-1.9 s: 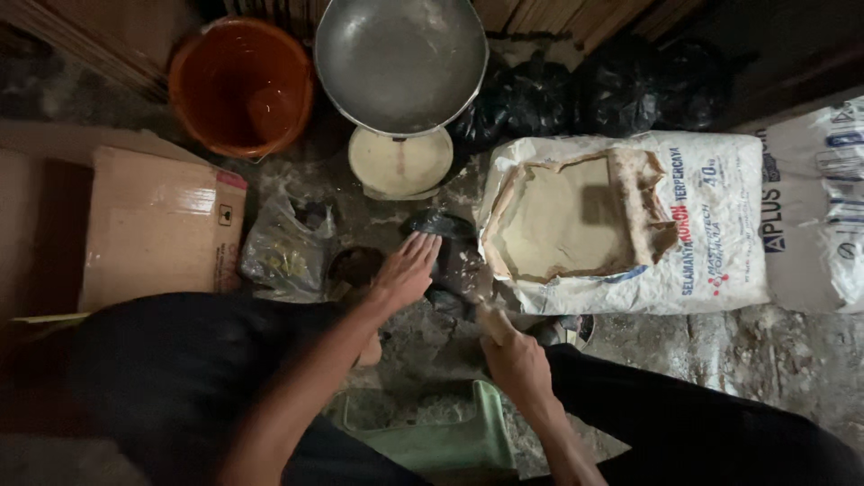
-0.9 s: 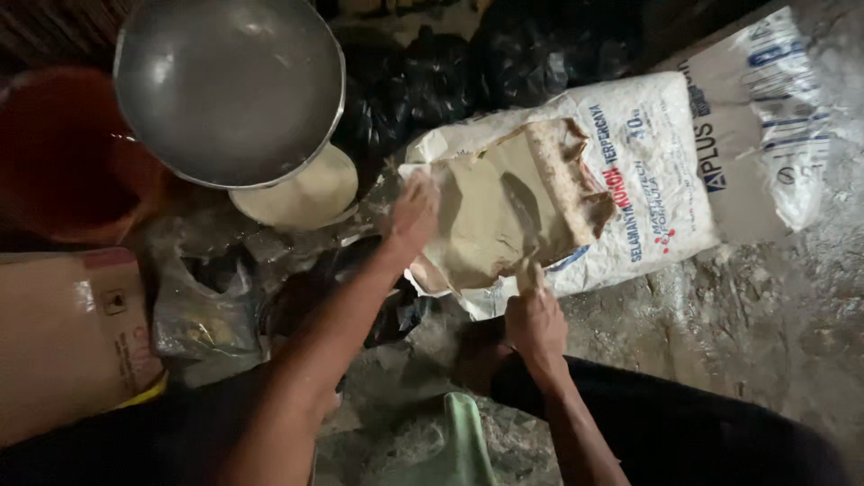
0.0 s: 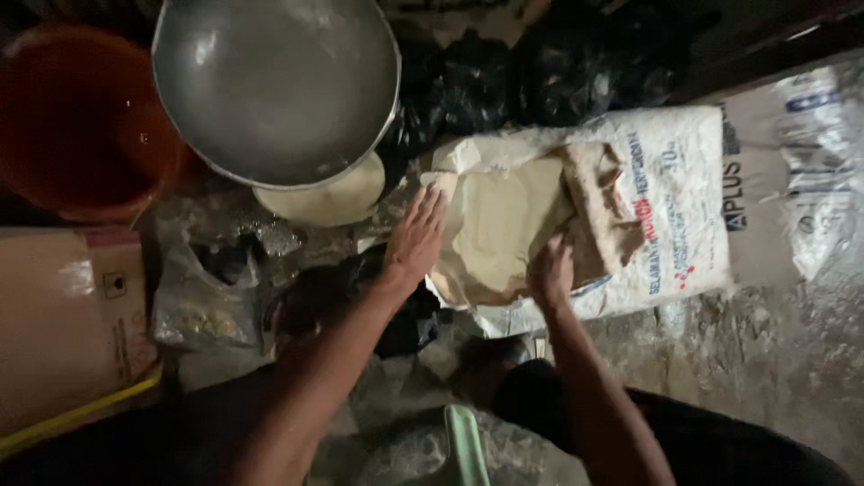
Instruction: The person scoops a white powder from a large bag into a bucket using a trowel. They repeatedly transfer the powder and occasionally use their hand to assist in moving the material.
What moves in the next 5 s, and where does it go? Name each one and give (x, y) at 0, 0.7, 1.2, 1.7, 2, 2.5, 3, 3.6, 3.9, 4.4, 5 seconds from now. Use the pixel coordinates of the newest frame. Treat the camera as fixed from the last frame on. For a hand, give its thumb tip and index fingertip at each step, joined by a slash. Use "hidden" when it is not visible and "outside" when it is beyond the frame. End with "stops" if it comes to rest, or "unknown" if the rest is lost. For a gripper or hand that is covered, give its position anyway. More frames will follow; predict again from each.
metal trowel with wooden handle: (562, 229) (570, 269) (568, 265) (537, 282) (550, 277) (554, 274) (539, 269) (532, 250) (525, 258) (535, 267) (513, 279)
left hand: (445, 227)/(449, 198) (474, 271)/(486, 232) (469, 280)/(482, 237) (475, 280)/(485, 233) (480, 273)/(489, 229) (480, 275)/(489, 229) (484, 284)/(488, 232) (466, 282)/(472, 228) (463, 281)/(469, 229) (463, 282)/(465, 236) (472, 285)/(471, 235)
right hand: (548, 259)/(560, 236) (515, 303)/(560, 277) (542, 288)/(556, 283) (497, 311)/(526, 301) (506, 317)/(533, 307) (509, 298)/(518, 305) (494, 311)/(519, 304) (494, 297)/(514, 281) (489, 309)/(503, 304) (490, 322)/(512, 313) (497, 310)/(487, 317)

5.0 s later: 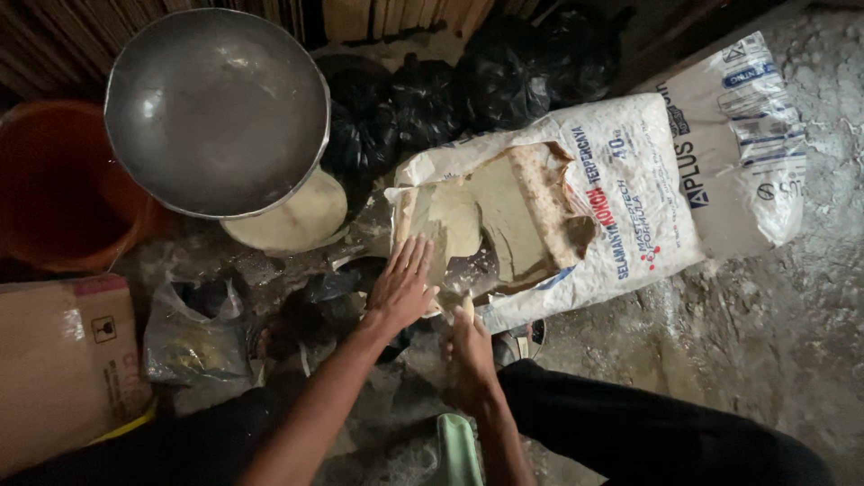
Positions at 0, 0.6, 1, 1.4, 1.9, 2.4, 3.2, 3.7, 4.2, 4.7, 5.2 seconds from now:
metal trowel with wooden handle: (471, 277) (472, 280) (485, 323) (412, 377) (360, 391) (352, 364) (358, 400) (364, 392) (401, 349) (400, 379) (525, 305)
small open black plastic bag: (348, 297) (348, 297) (348, 297) (348, 297) (347, 327) (339, 335) (349, 340) (360, 301) (353, 316) (366, 319) (357, 316)
left hand: (439, 289)/(430, 242) (425, 284)/(425, 246) (365, 290)/(360, 249) (335, 288)/(334, 270) (340, 271)/(332, 275) (338, 273)/(333, 271) (326, 278)/(317, 260) (344, 348)/(339, 344) (315, 350)/(302, 344) (348, 313)/(358, 291) (389, 313)/(387, 279)
right hand: (459, 308)/(451, 317) (473, 315)/(459, 314) (492, 376)/(477, 366) (445, 446)/(431, 438) (393, 448)/(387, 447) (376, 399)/(379, 403) (384, 422)/(383, 426) (383, 434)/(387, 439) (437, 390)/(415, 387) (447, 443)/(448, 416) (535, 390)/(517, 344)

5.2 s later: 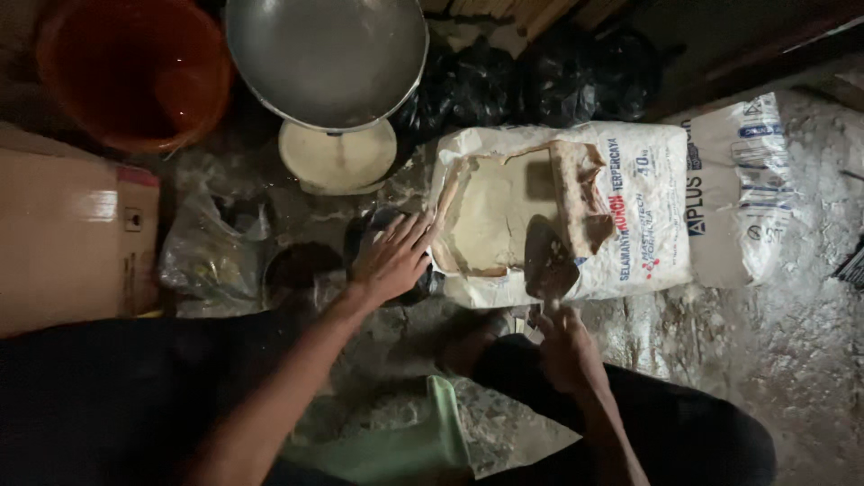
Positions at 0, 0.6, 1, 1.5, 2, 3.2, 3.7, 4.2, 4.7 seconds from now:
metal trowel with wooden handle: (549, 274) (480, 256) (480, 252) (502, 280) (421, 318) (389, 278) (465, 291) (512, 253) (501, 253)
left hand: (429, 254)/(437, 221) (448, 255)/(446, 208) (445, 250)/(446, 207) (391, 246)/(402, 204) (379, 219)/(383, 190) (375, 217)/(367, 197) (341, 221)/(352, 191) (348, 213)/(347, 209) (372, 204)/(366, 201)
right hand: (543, 350)/(535, 307) (467, 273)/(471, 282) (483, 279)/(475, 287) (513, 326)/(507, 346) (451, 372)/(438, 367) (447, 341)/(420, 294) (483, 334)/(471, 326) (491, 300)/(512, 284) (385, 284)/(385, 250)

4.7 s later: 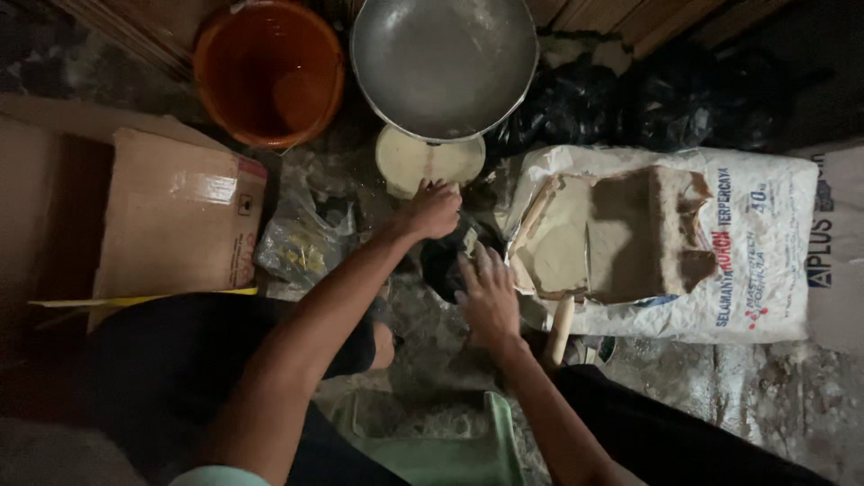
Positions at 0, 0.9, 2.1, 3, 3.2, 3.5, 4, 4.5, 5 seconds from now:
small open black plastic bag: (456, 259) (473, 283) (471, 257) (472, 265) (474, 258) (474, 263) (471, 259) (474, 259) (479, 263)
left hand: (459, 214)/(452, 211) (459, 272)/(465, 235) (439, 216)/(438, 230) (460, 246)/(447, 235) (448, 214)/(441, 220) (438, 211)/(432, 228) (442, 212)/(423, 220) (459, 264)/(451, 249) (456, 282)/(466, 240)
right hand: (462, 294)/(468, 261) (495, 327)/(527, 317) (513, 303)/(507, 279) (519, 281)/(528, 283) (522, 294)/(524, 271) (526, 271)/(521, 280) (526, 263)/(545, 266) (485, 293)/(489, 260) (492, 299)/(509, 263)

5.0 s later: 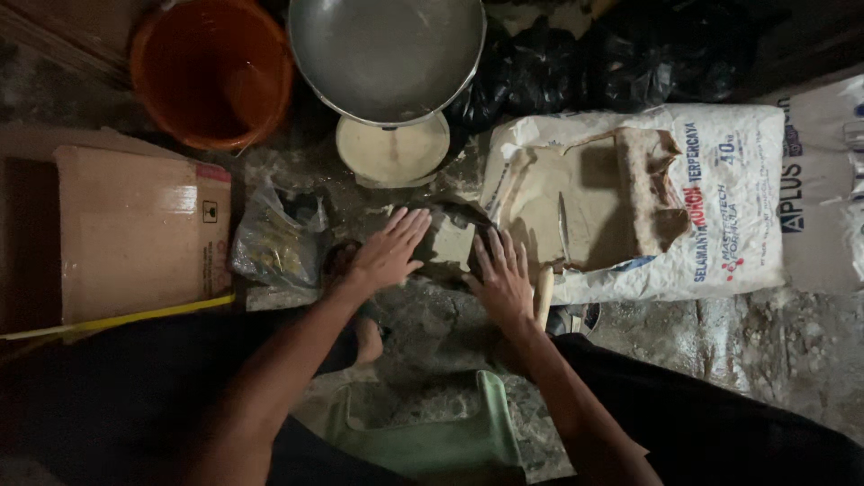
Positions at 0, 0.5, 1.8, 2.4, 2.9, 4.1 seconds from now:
metal trowel with wooden handle: (560, 251) (558, 245) (556, 226) (589, 264) (491, 302) (468, 266)
left hand: (428, 263)/(434, 220) (460, 261)/(458, 229) (507, 207)/(520, 175) (447, 232)/(459, 199) (419, 260)/(429, 233) (415, 264)/(419, 228)
right hand: (466, 276)/(479, 239) (525, 289)/(542, 296) (545, 253)/(540, 262) (593, 319)/(584, 321) (512, 368)/(503, 365) (466, 327)/(481, 307)

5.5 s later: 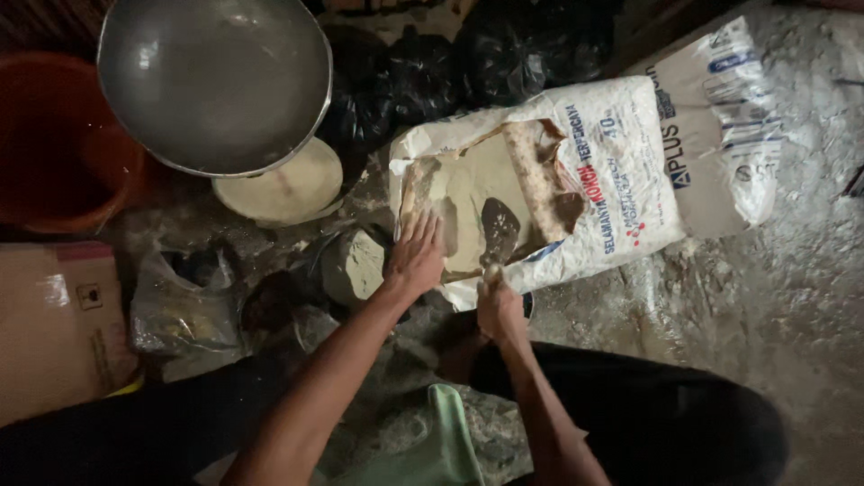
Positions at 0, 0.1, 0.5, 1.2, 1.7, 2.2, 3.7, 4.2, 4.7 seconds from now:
metal trowel with wooden handle: (495, 243) (496, 238) (470, 253) (479, 255) (403, 314) (361, 304) (373, 304) (391, 336) (452, 235)
left hand: (444, 258)/(439, 220) (444, 258)/(433, 223) (436, 256)/(426, 218) (413, 255)/(416, 235) (313, 302)/(319, 299) (317, 316)/(318, 304) (306, 319)/(314, 304) (311, 320)/(324, 298) (407, 242)/(414, 216)
right hand: (480, 279)/(495, 273) (477, 272)/(489, 271) (454, 278)/(466, 282) (478, 305)/(477, 297) (427, 387)/(422, 350) (378, 357)/(390, 325) (376, 356)/(386, 325) (415, 414)/(416, 373) (445, 277)/(463, 262)

